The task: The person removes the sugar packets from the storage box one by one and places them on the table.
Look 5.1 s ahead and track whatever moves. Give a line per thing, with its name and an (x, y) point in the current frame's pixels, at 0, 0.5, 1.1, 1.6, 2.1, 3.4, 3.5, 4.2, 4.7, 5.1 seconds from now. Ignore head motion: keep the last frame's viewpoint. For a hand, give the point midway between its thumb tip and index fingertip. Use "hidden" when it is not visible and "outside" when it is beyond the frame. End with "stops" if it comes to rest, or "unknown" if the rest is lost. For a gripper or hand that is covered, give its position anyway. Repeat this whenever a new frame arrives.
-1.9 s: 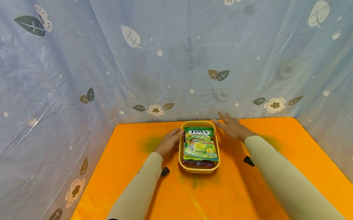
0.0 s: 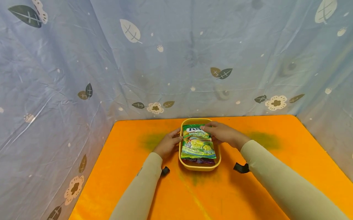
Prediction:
green Fox's candy packet: (198, 141) (196, 141) (196, 140) (197, 140) (199, 137) (227, 126) (228, 126) (240, 130) stops
right hand: (203, 129) (201, 130) (194, 135) (195, 135) (197, 132) (225, 121) (227, 121) (238, 125) (236, 128) (239, 126)

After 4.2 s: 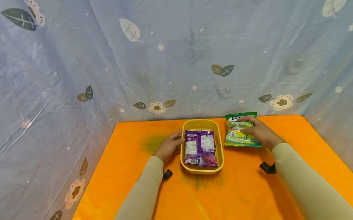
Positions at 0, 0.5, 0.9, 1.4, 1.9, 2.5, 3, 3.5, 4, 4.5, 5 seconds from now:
right hand: (241, 125) (239, 128) (242, 126) (254, 124) (258, 123) (257, 119) (242, 116) (228, 116) (215, 121) (206, 132) (202, 137)

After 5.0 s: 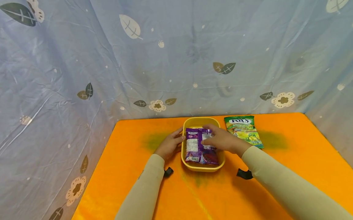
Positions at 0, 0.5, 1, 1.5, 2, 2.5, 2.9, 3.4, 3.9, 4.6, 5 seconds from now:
purple candy packet: (201, 146) (200, 146) (200, 145) (200, 144) (200, 143) (200, 142) (200, 142) (200, 140) (203, 137) (214, 132) (227, 128)
right hand: (202, 135) (201, 136) (202, 135) (201, 135) (197, 138) (197, 138) (198, 136) (199, 135) (203, 131) (216, 125) (229, 121)

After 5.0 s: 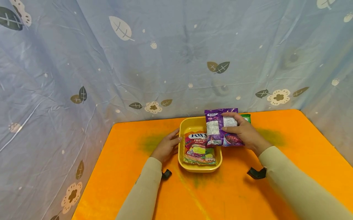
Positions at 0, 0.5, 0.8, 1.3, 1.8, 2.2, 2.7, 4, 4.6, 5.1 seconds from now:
purple candy packet: (223, 128) (240, 125) (248, 125) (267, 124) (272, 126) (275, 127) (274, 130) stops
right hand: (224, 120) (242, 116) (250, 116) (269, 116) (273, 117) (276, 119) (275, 121) (282, 121) (295, 123) (297, 121)

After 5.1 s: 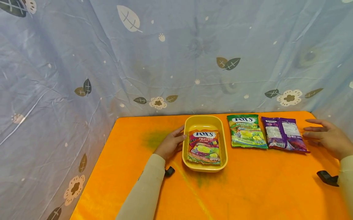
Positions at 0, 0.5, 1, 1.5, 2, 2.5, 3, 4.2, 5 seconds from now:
right hand: (309, 124) (310, 122) (297, 117) (278, 116) (262, 117) (249, 117) (238, 117) (206, 128) (208, 130)

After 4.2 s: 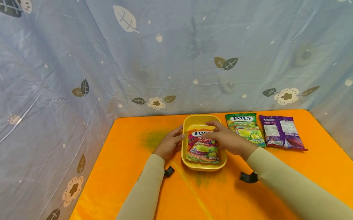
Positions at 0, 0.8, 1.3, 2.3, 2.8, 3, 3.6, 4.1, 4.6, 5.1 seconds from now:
red and orange Fox's Fruits candy packet: (202, 145) (201, 145) (200, 144) (200, 144) (200, 144) (200, 144) (200, 144) (200, 143) (199, 140) (200, 136)
right hand: (205, 128) (207, 129) (206, 131) (197, 137) (197, 138) (198, 138) (197, 138) (197, 137) (198, 134) (200, 129)

